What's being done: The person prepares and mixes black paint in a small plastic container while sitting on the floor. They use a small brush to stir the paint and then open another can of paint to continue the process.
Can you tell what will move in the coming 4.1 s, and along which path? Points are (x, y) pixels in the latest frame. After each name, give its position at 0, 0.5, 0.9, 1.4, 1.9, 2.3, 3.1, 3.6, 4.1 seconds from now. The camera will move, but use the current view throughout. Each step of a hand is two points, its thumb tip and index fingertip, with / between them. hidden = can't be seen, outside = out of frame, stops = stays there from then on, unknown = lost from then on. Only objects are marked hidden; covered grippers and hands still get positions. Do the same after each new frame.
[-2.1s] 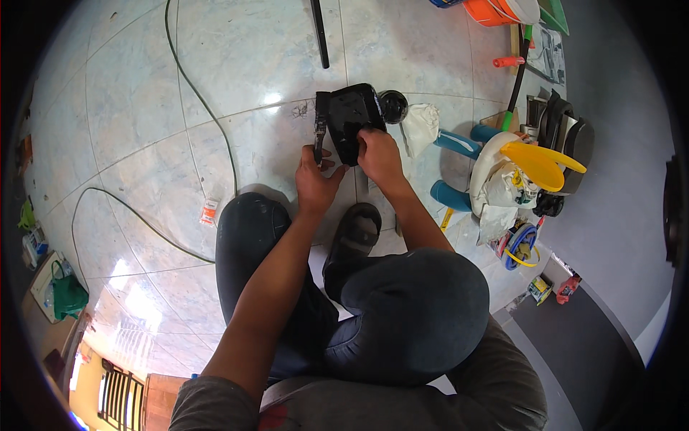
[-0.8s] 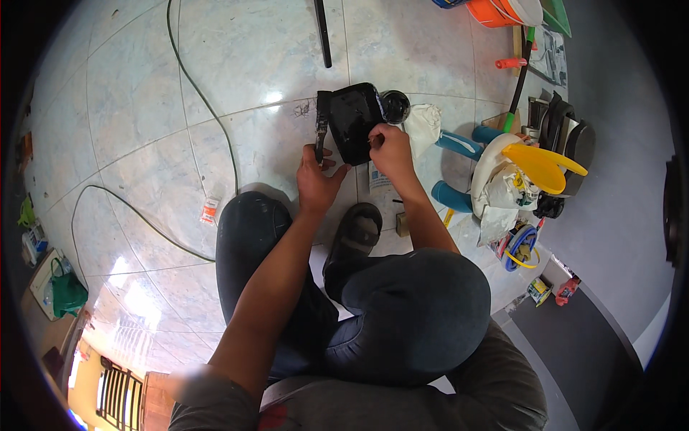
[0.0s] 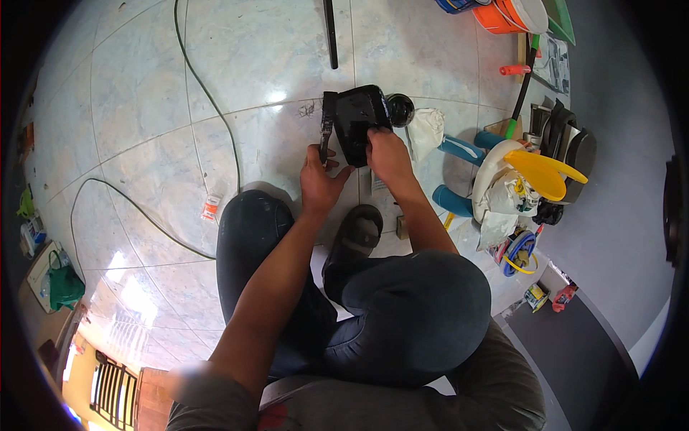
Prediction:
paintbrush with black bristles: (327, 127) (329, 127) (331, 128) (331, 127) (329, 126) (328, 126) (341, 137) (331, 128) (332, 128)
small thin stirring stick: (374, 129) (374, 132) (373, 136) (373, 141) (372, 146) (374, 144) (393, 136) (415, 115) (419, 120)
right hand: (369, 146)/(369, 140) (367, 151)/(366, 146) (374, 150)/(371, 145) (374, 145)/(371, 141) (373, 144)/(364, 143) (372, 142)/(365, 143) (398, 134)/(394, 131) (419, 115)/(418, 112) (426, 123)/(424, 117)

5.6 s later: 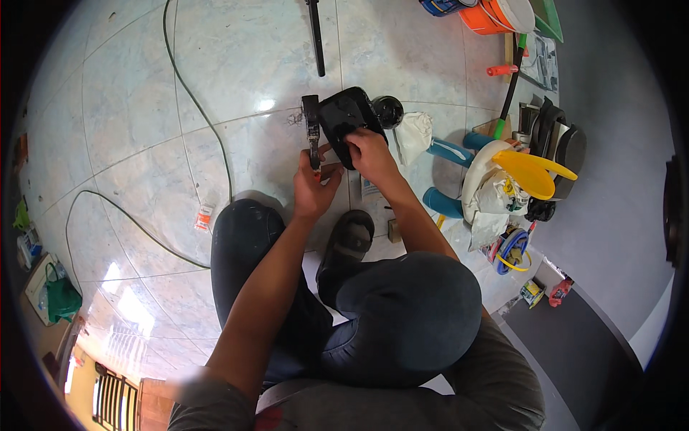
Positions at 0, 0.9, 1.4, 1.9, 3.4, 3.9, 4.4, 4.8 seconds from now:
small thin stirring stick: (346, 142) hidden hidden hidden (362, 136) hidden hidden hidden
right hand: (351, 144)/(346, 138) (359, 146)/(352, 143) (363, 141)/(356, 137) (358, 146)/(352, 143) (370, 135)/(365, 132) (363, 145)/(355, 142) (361, 140)/(353, 136) (359, 149)/(352, 146)

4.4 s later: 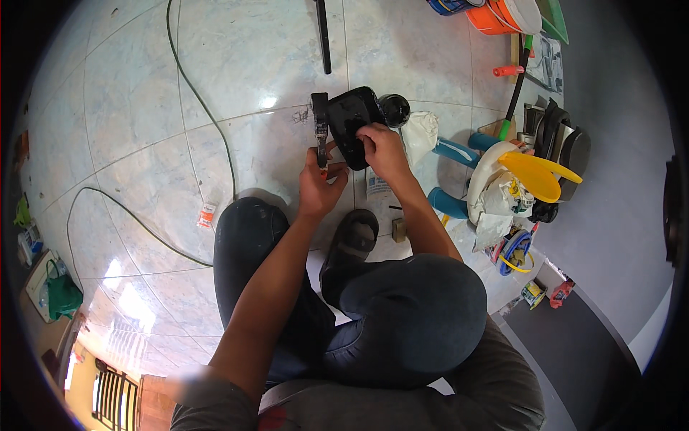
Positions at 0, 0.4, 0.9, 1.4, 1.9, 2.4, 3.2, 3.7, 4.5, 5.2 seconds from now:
small thin stirring stick: hidden hidden hidden hidden (371, 150) (387, 145) (403, 119) hidden hidden hidden
right hand: (366, 139)/(358, 134) (364, 148)/(358, 144) (368, 151)/(362, 145) (369, 153)/(363, 149) (374, 147)/(368, 145) (392, 144)/(387, 141) (406, 121)/(403, 114) (384, 137)/(376, 129) (387, 139)/(380, 135) (386, 147)/(379, 140)

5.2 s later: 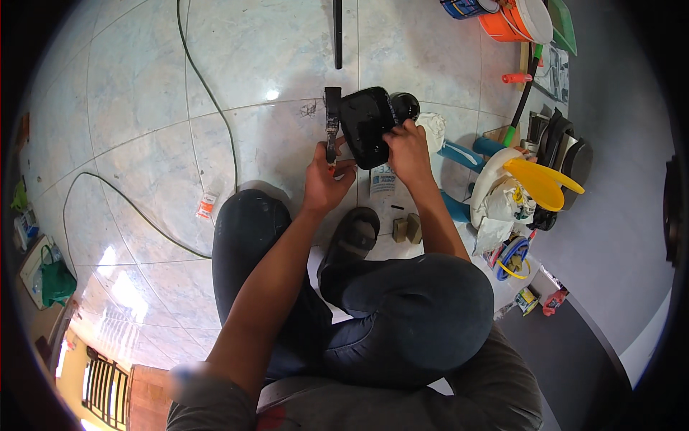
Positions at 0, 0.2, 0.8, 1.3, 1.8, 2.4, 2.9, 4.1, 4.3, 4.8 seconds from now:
small thin stirring stick: hidden hidden hidden hidden (374, 151) hidden hidden (384, 150) (396, 141) (425, 115)
right hand: (391, 146)/(385, 139) (389, 148)/(382, 142) (383, 147)/(376, 141) (377, 151)/(371, 148) (379, 150)/(372, 147) (379, 144)/(373, 142) (378, 151)/(370, 149) (386, 149)/(381, 148) (400, 141)/(396, 136) (431, 115)/(429, 113)

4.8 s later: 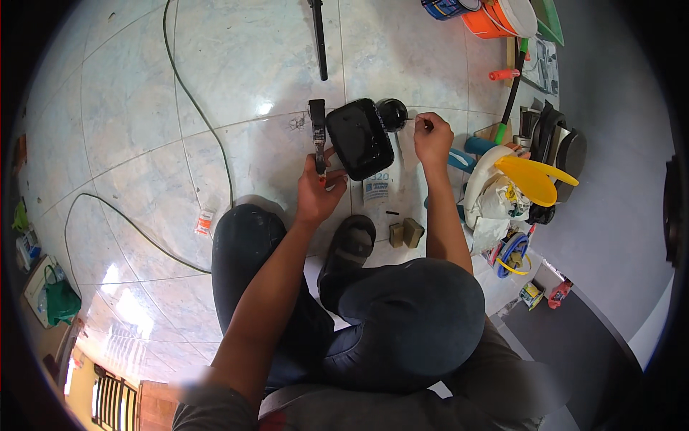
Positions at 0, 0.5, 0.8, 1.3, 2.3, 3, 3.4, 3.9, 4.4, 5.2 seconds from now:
small thin stirring stick: (413, 120) (417, 122) (376, 146) hidden hidden (357, 132) (359, 133) (352, 131) stops
right hand: (419, 120)/(418, 118) (424, 125)/(424, 123) (385, 146)/(381, 140) (368, 166)/(362, 164) (366, 139)/(361, 129) (361, 130)/(356, 129) (361, 131)/(357, 127) (352, 130)/(347, 127) stops

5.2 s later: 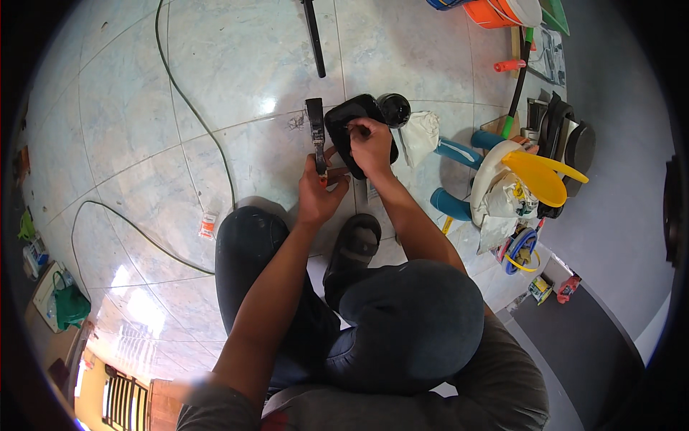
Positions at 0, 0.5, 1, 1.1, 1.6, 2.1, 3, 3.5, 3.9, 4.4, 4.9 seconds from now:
small thin stirring stick: (351, 127) (350, 127) (350, 127) (349, 127) (350, 128) (404, 117) (412, 125) (410, 128) (407, 130) (407, 128) (400, 118)
right hand: (353, 127)/(349, 124) (354, 126)/(348, 124) (351, 126)/(345, 125) (350, 128)/(345, 125) (350, 128)/(348, 123) (408, 123)/(405, 120) (413, 130)/(412, 122) (412, 134)/(413, 128) (413, 139)/(414, 134) (411, 133)/(412, 130) (402, 119)/(402, 117)

